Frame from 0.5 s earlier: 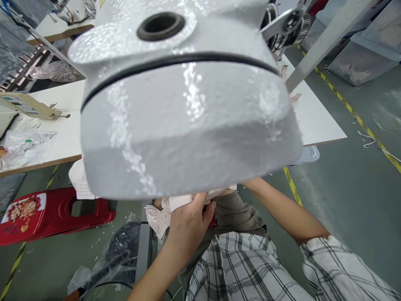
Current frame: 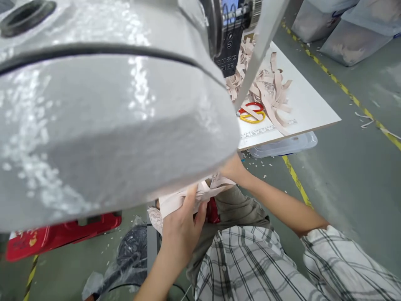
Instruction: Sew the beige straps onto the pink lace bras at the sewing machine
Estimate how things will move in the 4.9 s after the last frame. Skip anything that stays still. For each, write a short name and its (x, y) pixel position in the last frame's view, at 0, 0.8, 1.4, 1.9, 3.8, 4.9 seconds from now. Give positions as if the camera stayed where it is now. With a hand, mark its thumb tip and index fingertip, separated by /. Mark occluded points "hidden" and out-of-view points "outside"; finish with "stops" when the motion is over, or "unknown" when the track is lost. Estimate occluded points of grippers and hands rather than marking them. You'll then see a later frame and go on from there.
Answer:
pink lace bra with straps: (197, 191) (193, 190) (198, 185) (224, 189) (221, 179) (234, 195)
right hand: (203, 149)/(199, 145) (215, 165)/(213, 162) (216, 181)/(215, 171) (240, 200)/(237, 206) unknown

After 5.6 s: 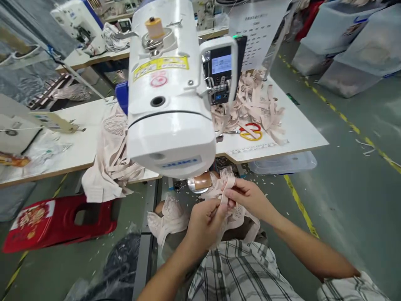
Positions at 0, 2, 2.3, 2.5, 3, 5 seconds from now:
pink lace bra with straps: (229, 205) (208, 216) (208, 216) (210, 205) (203, 200) (215, 205)
left hand: (226, 204)/(230, 213) (198, 186)/(204, 180) (199, 185)/(204, 180) (196, 191)/(202, 186) (192, 189)/(194, 184) (202, 194)/(199, 179)

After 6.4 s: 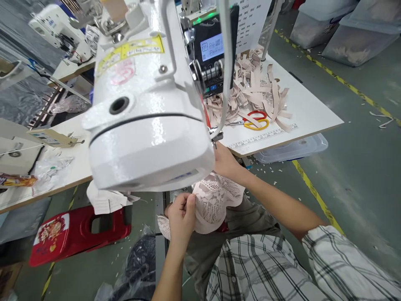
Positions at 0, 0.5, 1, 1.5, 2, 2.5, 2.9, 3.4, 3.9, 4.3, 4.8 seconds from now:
pink lace bra with straps: (213, 199) (264, 207) (244, 206) (225, 205) (227, 209) (226, 215) (230, 207) (225, 204) (223, 203) (220, 214) (220, 219)
right hand: (203, 158)/(202, 157) (298, 139)/(289, 141) (281, 142)/(279, 141) (225, 217)/(225, 215) (223, 215)/(223, 217) (222, 235)/(220, 239) (218, 230)/(221, 234) (213, 226)/(215, 231) (213, 225)/(210, 230) (212, 211)/(211, 215) (216, 211)/(219, 219)

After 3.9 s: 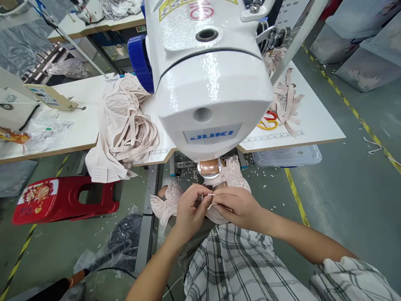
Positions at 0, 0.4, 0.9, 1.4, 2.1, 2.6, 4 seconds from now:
pink lace bra with straps: (228, 186) (223, 195) (224, 199) (223, 196) (223, 194) (221, 185) (222, 178)
left hand: (211, 194)/(212, 197) (209, 190)/(213, 192) (216, 192)/(217, 195) (219, 192)/(218, 195) (212, 181)/(211, 186) (198, 180)/(210, 171) (203, 172)/(208, 166)
right hand: (216, 202)/(212, 207) (217, 191)/(213, 195) (221, 191)/(222, 199) (224, 194)/(224, 201) (219, 178)/(218, 182) (214, 168)/(215, 171) (218, 157)/(208, 150)

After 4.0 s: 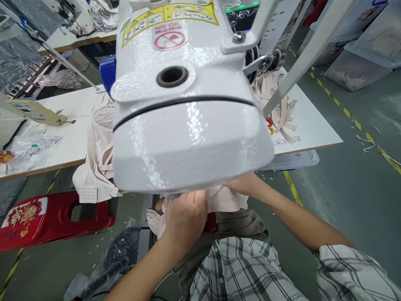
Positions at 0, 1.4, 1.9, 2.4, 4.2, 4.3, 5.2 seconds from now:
pink lace bra with straps: (219, 199) (219, 194) (233, 212) (226, 201) hidden (230, 206) (218, 211)
red and yellow scissors: (270, 125) (270, 125) (270, 125) (270, 125) (274, 163) (273, 190) (228, 216)
left hand: (199, 193)/(203, 185) (194, 195)/(193, 193) unknown
right hand: (214, 175)/(202, 167) (219, 181)/(218, 178) (181, 228)/(178, 219) (198, 219)/(196, 215) (288, 173)/(284, 166) (280, 204)/(274, 187) (229, 224)/(223, 210)

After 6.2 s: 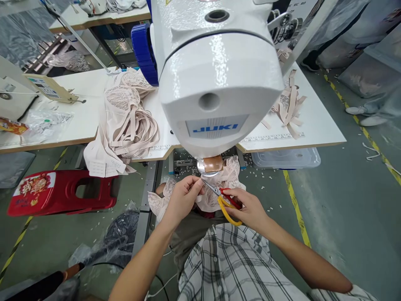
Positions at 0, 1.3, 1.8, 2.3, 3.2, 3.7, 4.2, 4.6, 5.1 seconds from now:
pink lace bra with straps: (218, 187) hidden hidden (250, 198) (220, 174) (222, 177) (222, 175) stops
red and yellow scissors: (226, 202) hidden (277, 131) (277, 131) (277, 131) (277, 131) (277, 131) (277, 131) hidden

